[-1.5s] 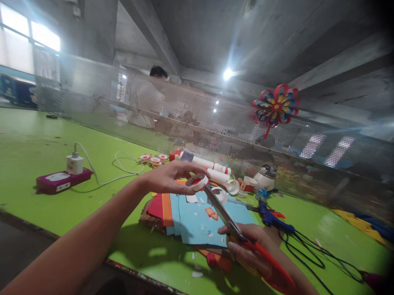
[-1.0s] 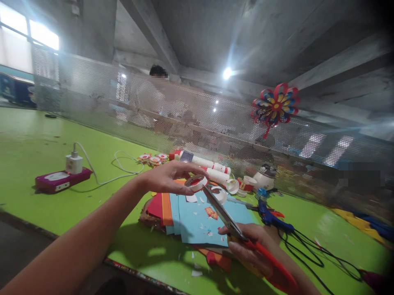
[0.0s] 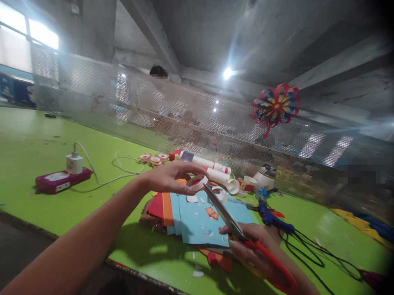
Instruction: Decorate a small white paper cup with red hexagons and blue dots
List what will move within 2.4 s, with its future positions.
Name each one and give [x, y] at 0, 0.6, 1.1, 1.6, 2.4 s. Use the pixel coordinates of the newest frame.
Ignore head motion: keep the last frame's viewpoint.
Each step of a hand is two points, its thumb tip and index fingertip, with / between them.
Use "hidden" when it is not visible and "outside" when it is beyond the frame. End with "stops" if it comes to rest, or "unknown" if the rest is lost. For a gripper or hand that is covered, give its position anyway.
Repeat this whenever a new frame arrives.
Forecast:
red-handled scissors: [244, 238] [241, 236] [238, 232] [239, 219] [230, 218]
small white paper cup with red decoration: [198, 183] [197, 183] [197, 173] [204, 166] [198, 171]
left hand: [196, 195]/[208, 178] [197, 195]/[208, 179] [199, 186]/[207, 164] [211, 178]/[213, 157] [204, 180]/[202, 163]
right hand: [230, 243]/[222, 237] [229, 241]/[220, 234] [224, 232]/[216, 227] [227, 216]/[219, 212] [223, 216]/[215, 208]

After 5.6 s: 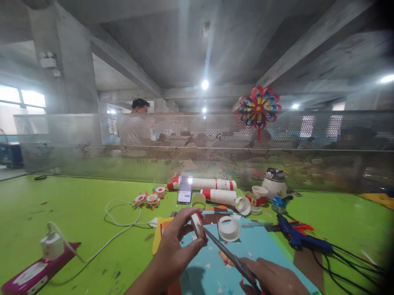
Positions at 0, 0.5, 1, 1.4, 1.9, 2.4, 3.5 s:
left hand: [204, 239]/[201, 212] [205, 239]/[201, 212] [203, 240]/[200, 212] [203, 239]/[199, 211] [205, 239]/[201, 211] [206, 242]/[199, 216] [196, 235]/[199, 209]

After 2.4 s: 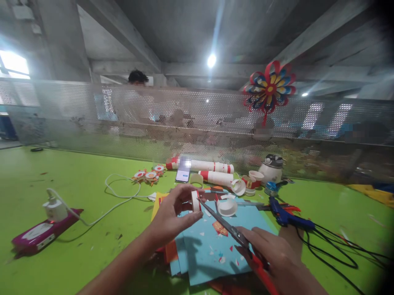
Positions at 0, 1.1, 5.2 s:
left hand: [204, 214]/[198, 192] [195, 208]/[198, 185] [189, 195]/[198, 208]
right hand: [241, 256]/[229, 232] [241, 253]/[231, 248] unknown

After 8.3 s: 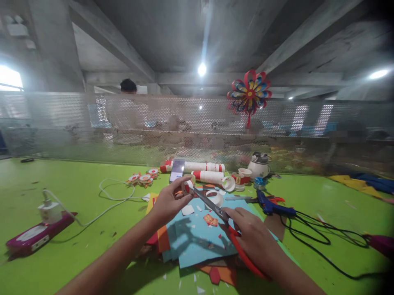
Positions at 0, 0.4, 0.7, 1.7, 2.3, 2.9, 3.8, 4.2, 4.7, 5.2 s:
left hand: [193, 196]/[193, 179] [193, 197]/[188, 183] [191, 198]/[186, 179] [188, 199]/[186, 179] [189, 199]/[186, 179] [191, 200]/[186, 178] stops
right hand: [229, 226]/[221, 215] [231, 228]/[220, 215] [234, 230]/[219, 214] [241, 227]/[224, 211] [240, 230]/[222, 211] [239, 227]/[223, 213] [235, 229]/[221, 212] [235, 231]/[220, 217] stops

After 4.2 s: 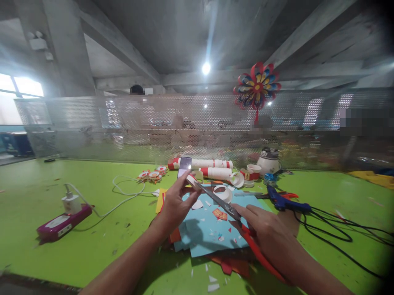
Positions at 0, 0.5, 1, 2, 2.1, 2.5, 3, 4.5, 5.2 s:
red-handled scissors: [236, 216] [237, 216] [237, 217] [235, 215] [235, 215] [235, 215] [235, 211] [236, 215] [245, 207]
right hand: [246, 223]/[230, 210] [247, 223]/[230, 208] [247, 224]/[230, 210] [245, 222]/[229, 208] [245, 222]/[229, 208] [244, 222]/[228, 207] [249, 222]/[233, 202] [245, 222]/[230, 207] [249, 211]/[238, 198]

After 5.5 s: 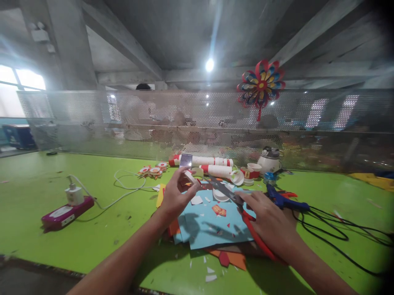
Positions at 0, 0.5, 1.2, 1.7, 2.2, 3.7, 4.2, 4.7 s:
red-handled scissors: [240, 204] [236, 206] [230, 211] [228, 212] [234, 208] [236, 208] stops
small white paper cup with red decoration: [189, 177] [185, 173] [189, 173] [187, 175] [185, 176] [183, 191] [188, 191] [189, 191]
left hand: [198, 184]/[191, 169] [181, 170]/[188, 167] [197, 182]/[190, 168] [196, 181]/[188, 167] [197, 182]/[192, 170] [181, 176]/[192, 189] [185, 179]/[196, 188] [185, 180]/[196, 189]
right hand: [247, 210]/[235, 194] [246, 213]/[231, 195] [231, 216]/[224, 201] [242, 221]/[226, 201] [237, 214]/[228, 200] [247, 213]/[230, 197] [251, 210]/[232, 197] [249, 209]/[233, 197]

